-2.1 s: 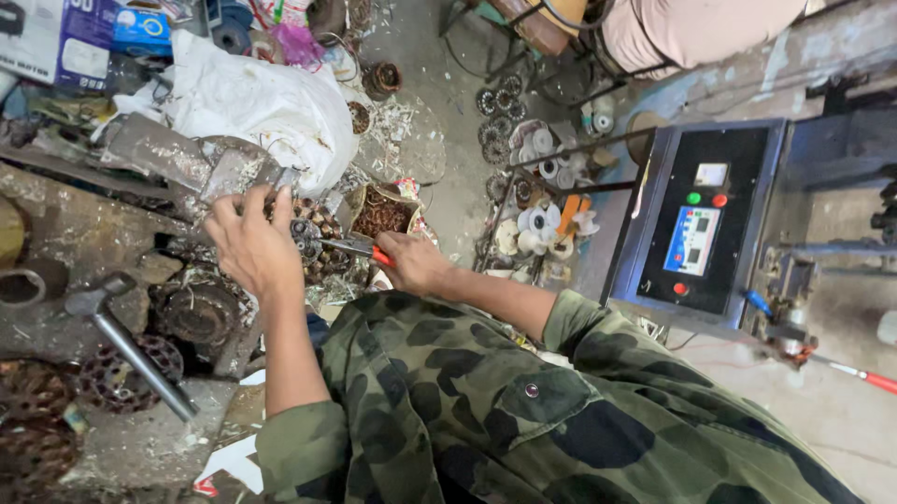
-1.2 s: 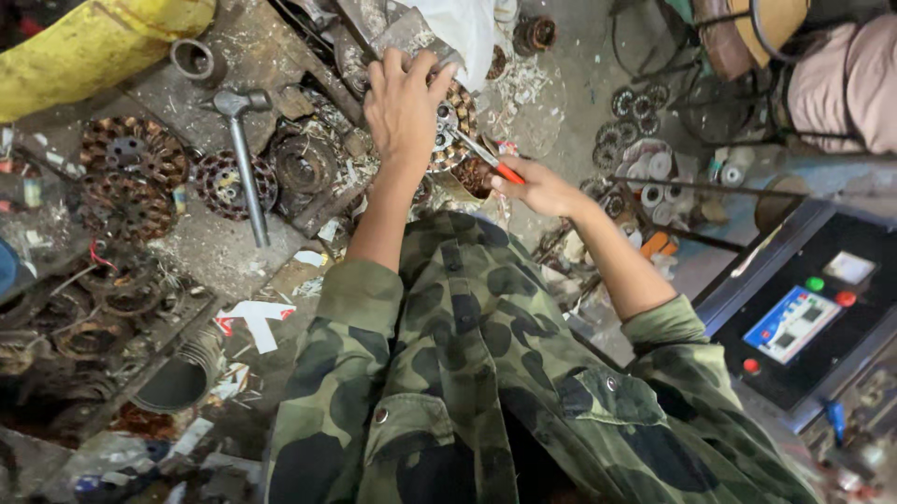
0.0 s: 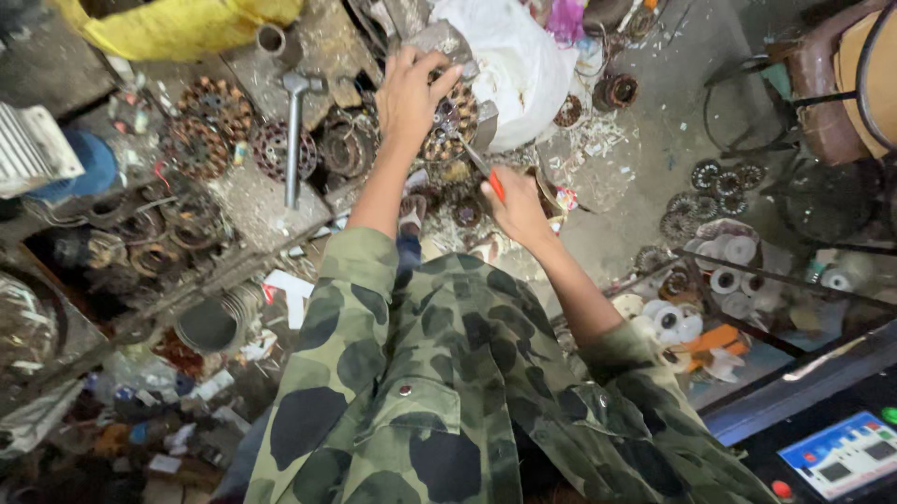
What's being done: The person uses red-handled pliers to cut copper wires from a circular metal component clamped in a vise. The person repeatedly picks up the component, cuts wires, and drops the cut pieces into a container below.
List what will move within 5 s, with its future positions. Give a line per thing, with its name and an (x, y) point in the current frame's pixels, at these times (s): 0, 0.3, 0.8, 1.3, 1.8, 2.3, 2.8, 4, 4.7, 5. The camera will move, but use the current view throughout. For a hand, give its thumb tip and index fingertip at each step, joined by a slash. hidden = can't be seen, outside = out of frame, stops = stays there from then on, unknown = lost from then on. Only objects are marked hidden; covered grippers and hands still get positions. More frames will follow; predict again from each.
red-handled long-nose pliers: (492, 178) (482, 207) (469, 186) (485, 190) (488, 167) (478, 171) (483, 168) (530, 245) (499, 187) (499, 188)
left hand: (457, 70)/(444, 69) (452, 66)/(439, 63) (455, 68)/(441, 62) (457, 72)/(444, 67) (448, 60)/(436, 53) (444, 62)/(429, 58) (423, 66)/(416, 54) (445, 74)/(436, 63) (462, 76)/(453, 68) (462, 79)/(452, 73)
right hand: (487, 187)/(495, 171) (481, 216)/(461, 215) (472, 191)/(460, 202) (481, 197)/(488, 189) (498, 188)/(498, 172) (487, 181)/(486, 165) (490, 167)/(494, 149) (522, 259)/(526, 246) (503, 202)/(507, 191) (503, 203)/(508, 195)

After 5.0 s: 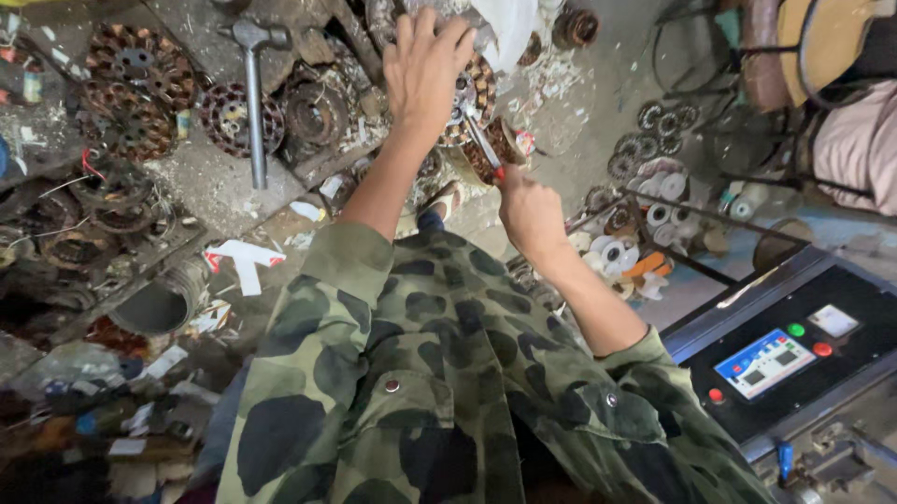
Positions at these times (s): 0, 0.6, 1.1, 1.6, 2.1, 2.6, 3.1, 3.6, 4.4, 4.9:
red-handled long-nose pliers: (498, 168) (491, 172) (481, 169) (487, 163) (487, 164) (461, 169) (479, 173) (503, 163) (508, 152) hidden
left hand: (467, 42)/(454, 33) (467, 46)/(456, 40) (467, 41)/(456, 33) (469, 37)/(461, 28) (470, 33)/(460, 25) (472, 33)/(462, 27) (463, 30)/(449, 21) (492, 69)/(481, 55) (496, 58)/(486, 30) (465, 72)/(453, 52)
right hand: (502, 185)/(507, 176) (487, 191)/(493, 172) (477, 180)/(489, 161) (485, 176)/(476, 184) (482, 170)/(485, 157) (457, 177)/(439, 183) (468, 171)/(469, 179) (498, 180)/(505, 173) (520, 168)/(515, 159) (479, 180)/(482, 175)

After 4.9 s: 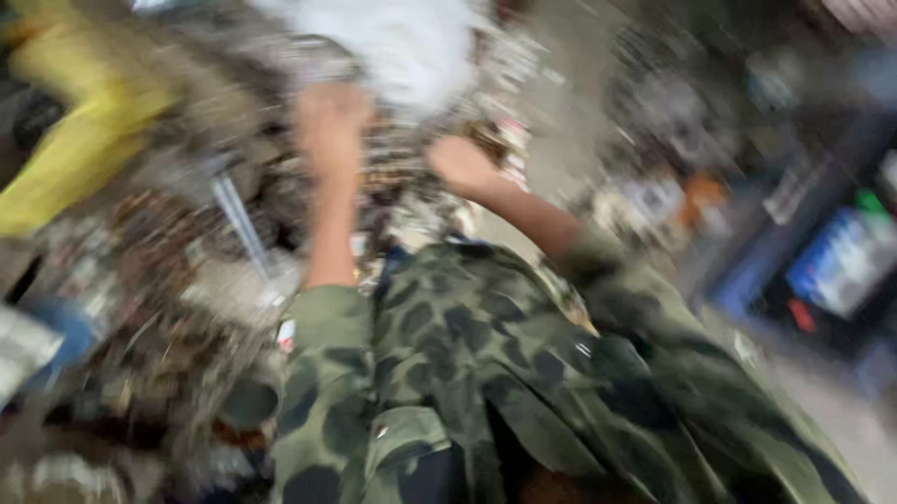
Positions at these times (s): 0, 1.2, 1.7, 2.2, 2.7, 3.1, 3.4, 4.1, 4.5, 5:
red-handled long-nose pliers: hidden (564, 219) (537, 211) (450, 188) (453, 169) (447, 176) (449, 173) (442, 177) (454, 173) (440, 201)
right hand: (446, 175)/(447, 169) (556, 224)/(560, 216) (524, 205)/(520, 207) (452, 197)/(460, 194) (467, 177)/(464, 167) (460, 178)/(457, 168) (458, 186)/(457, 165) (440, 185)/(446, 177) (452, 191)/(447, 180) (443, 210)/(430, 220)

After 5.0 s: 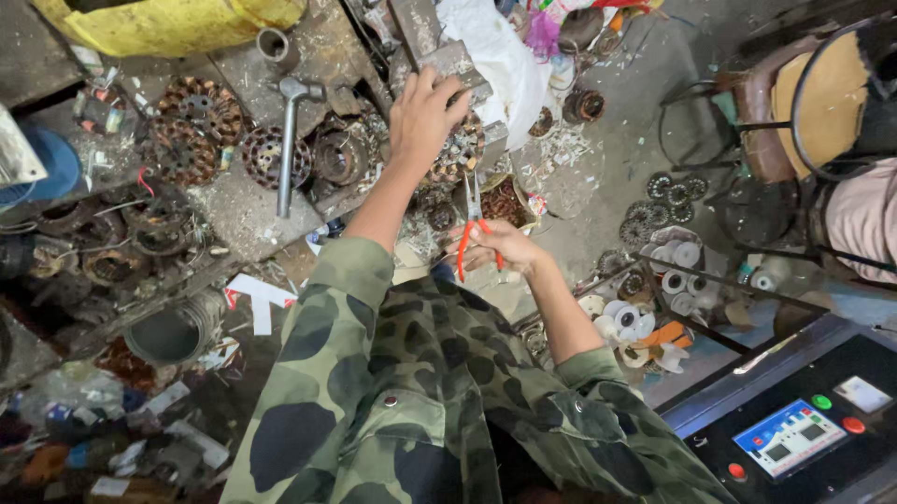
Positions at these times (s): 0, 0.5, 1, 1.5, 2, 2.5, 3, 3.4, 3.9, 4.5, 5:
red-handled long-nose pliers: (475, 223) (485, 218) (470, 206) (502, 194) (509, 191) (496, 225) (523, 323) (524, 268) (480, 210) (475, 216) (470, 196)
left hand: (469, 98)/(458, 90) (472, 101)/(460, 93) (473, 102)/(460, 94) (473, 106)/(463, 98) (503, 102)/(496, 92) (491, 109)/(481, 95) (475, 103)/(461, 106) (455, 91)/(443, 81) (474, 98)/(461, 91) (476, 108)/(463, 99) (471, 99)/(458, 86)
right hand: (475, 231)/(456, 234) (482, 229)/(472, 239) (470, 206)/(466, 221) (513, 212)/(507, 197) (512, 198)/(517, 192) (496, 235)/(504, 215) (512, 324)/(514, 323) (519, 264)/(517, 259) (479, 231)/(488, 229) (476, 222)/(482, 214) (470, 215)/(475, 201)

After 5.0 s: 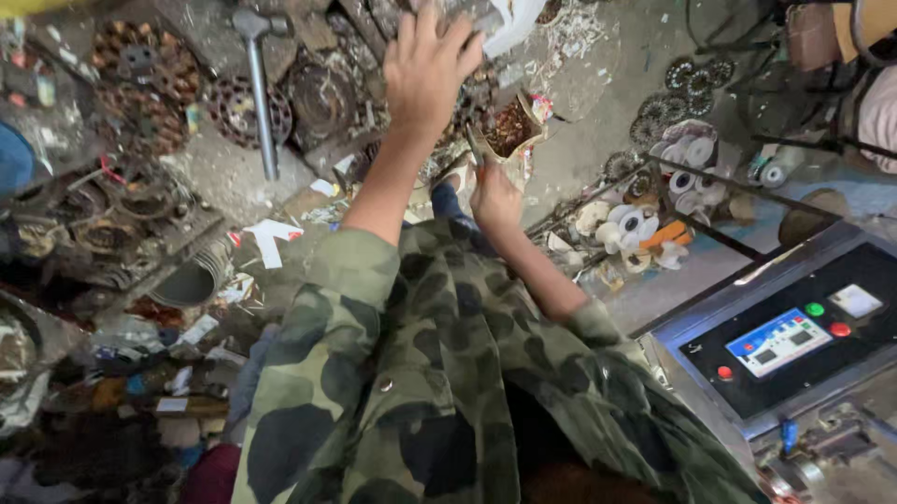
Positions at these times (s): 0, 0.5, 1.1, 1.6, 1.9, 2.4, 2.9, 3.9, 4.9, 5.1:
red-handled long-nose pliers: (481, 161) (485, 177) (486, 173) (483, 173) (481, 211) (461, 198) (495, 182) (480, 172) (510, 214) (545, 236)
left hand: (481, 49)/(464, 32) (474, 50)/(460, 43) (479, 52)/(467, 40) (478, 55)/(465, 44) (476, 52)/(463, 44) (476, 56)/(462, 50) (474, 59)/(463, 49) (480, 44)/(466, 39) (457, 37)/(444, 38) (474, 42)/(460, 45)
right hand: (482, 182)/(487, 166) (473, 211)/(474, 190) (481, 193)/(480, 187) (478, 181)/(487, 165) (478, 219)/(461, 218) (469, 202)/(456, 212) (483, 190)/(488, 190) (487, 183)/(491, 175) (510, 229)/(516, 217) (543, 241)/(547, 238)

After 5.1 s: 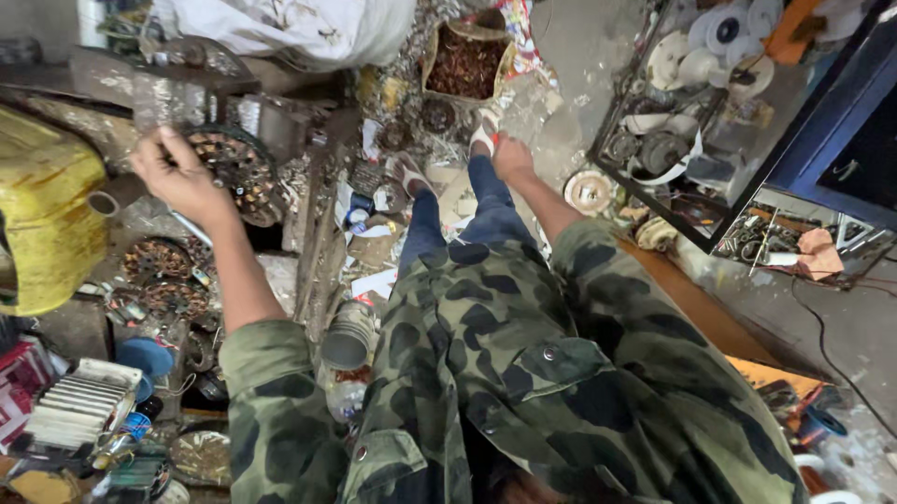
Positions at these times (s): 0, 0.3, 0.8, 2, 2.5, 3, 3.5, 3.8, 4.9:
red-handled long-nose pliers: (495, 140) (499, 126) (510, 174) (291, 183) (281, 194) (290, 195) (287, 189) (304, 189) (312, 224)
left hand: (166, 130)/(171, 137) (161, 132)/(170, 153) (154, 148)/(156, 152) (123, 174)/(123, 174) (136, 179)/(134, 182) (142, 180)/(144, 184) (141, 165)/(123, 164) (156, 164)/(157, 171) unknown
right hand: (495, 147)/(500, 138) (496, 132)/(510, 121) (489, 163)/(488, 165) (315, 185)/(300, 177) (297, 193)/(281, 187) (323, 217)/(311, 202) (304, 208)/(294, 189) (309, 208)/(328, 207) (322, 243)/(315, 236)

